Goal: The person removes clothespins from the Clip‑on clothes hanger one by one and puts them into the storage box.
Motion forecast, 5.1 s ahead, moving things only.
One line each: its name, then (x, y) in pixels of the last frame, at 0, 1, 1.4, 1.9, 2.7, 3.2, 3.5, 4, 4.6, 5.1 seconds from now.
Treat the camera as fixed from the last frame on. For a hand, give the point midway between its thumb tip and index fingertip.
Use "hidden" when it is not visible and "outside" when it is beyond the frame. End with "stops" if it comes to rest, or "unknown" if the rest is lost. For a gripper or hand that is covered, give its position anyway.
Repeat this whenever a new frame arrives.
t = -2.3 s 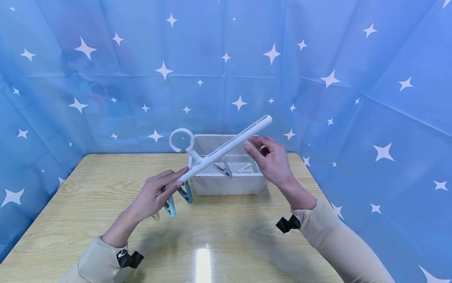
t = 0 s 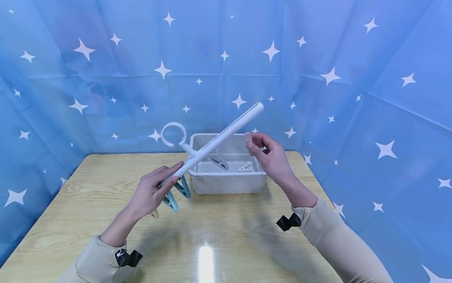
pink clothespin: (249, 139) (249, 144) (248, 143) (247, 144) (249, 144) (248, 144) (248, 145) (248, 145) (240, 157) (233, 167)

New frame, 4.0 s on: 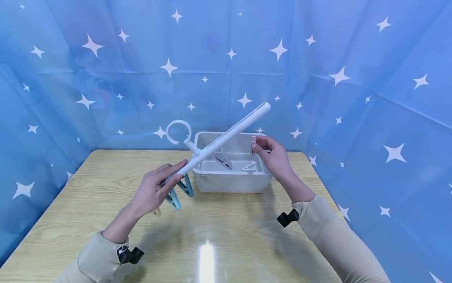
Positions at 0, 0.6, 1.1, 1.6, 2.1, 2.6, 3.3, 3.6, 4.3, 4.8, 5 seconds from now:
pink clothespin: (254, 145) (245, 157) (238, 167) stops
right hand: (257, 142) (258, 140) (257, 140) (254, 142) (250, 143) (247, 145) (245, 147) (244, 148) (241, 149) stops

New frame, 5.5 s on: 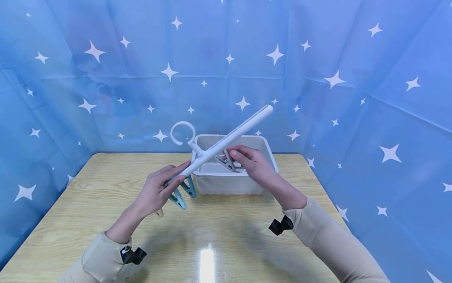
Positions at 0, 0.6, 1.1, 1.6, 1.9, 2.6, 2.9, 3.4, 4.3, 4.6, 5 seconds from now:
gray clothespin: (228, 163) (229, 162) (228, 163) (230, 167) (231, 167) (233, 163) (233, 158) (234, 154) (236, 152) stops

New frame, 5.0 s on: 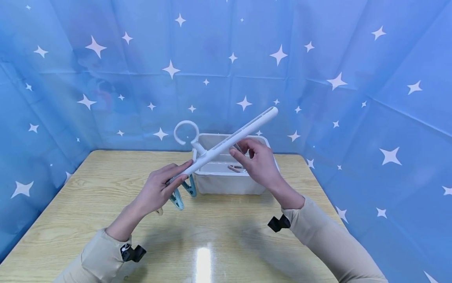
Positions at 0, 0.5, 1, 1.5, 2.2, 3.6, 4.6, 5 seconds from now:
right hand: (238, 152) (241, 148) (244, 146) (245, 145) (249, 144) (250, 145) (255, 147) (254, 147)

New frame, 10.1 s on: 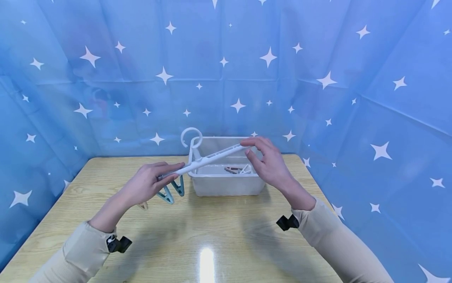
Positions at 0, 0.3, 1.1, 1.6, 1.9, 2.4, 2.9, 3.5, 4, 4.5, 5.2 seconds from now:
white clip-on clothes hanger: (203, 162) (203, 164) (204, 169) (203, 174) (204, 178) (205, 180) (206, 178) (208, 173) (207, 163) (208, 154) (209, 148)
left hand: (185, 171) (185, 172) (186, 176) (187, 179) (188, 181) (189, 182) (188, 180) (187, 174) (194, 182) (192, 184) (182, 172)
right hand: (248, 147) (247, 150) (242, 160) (240, 169) (239, 175) (239, 178) (241, 176) (241, 175) (244, 170) (246, 165) (249, 161)

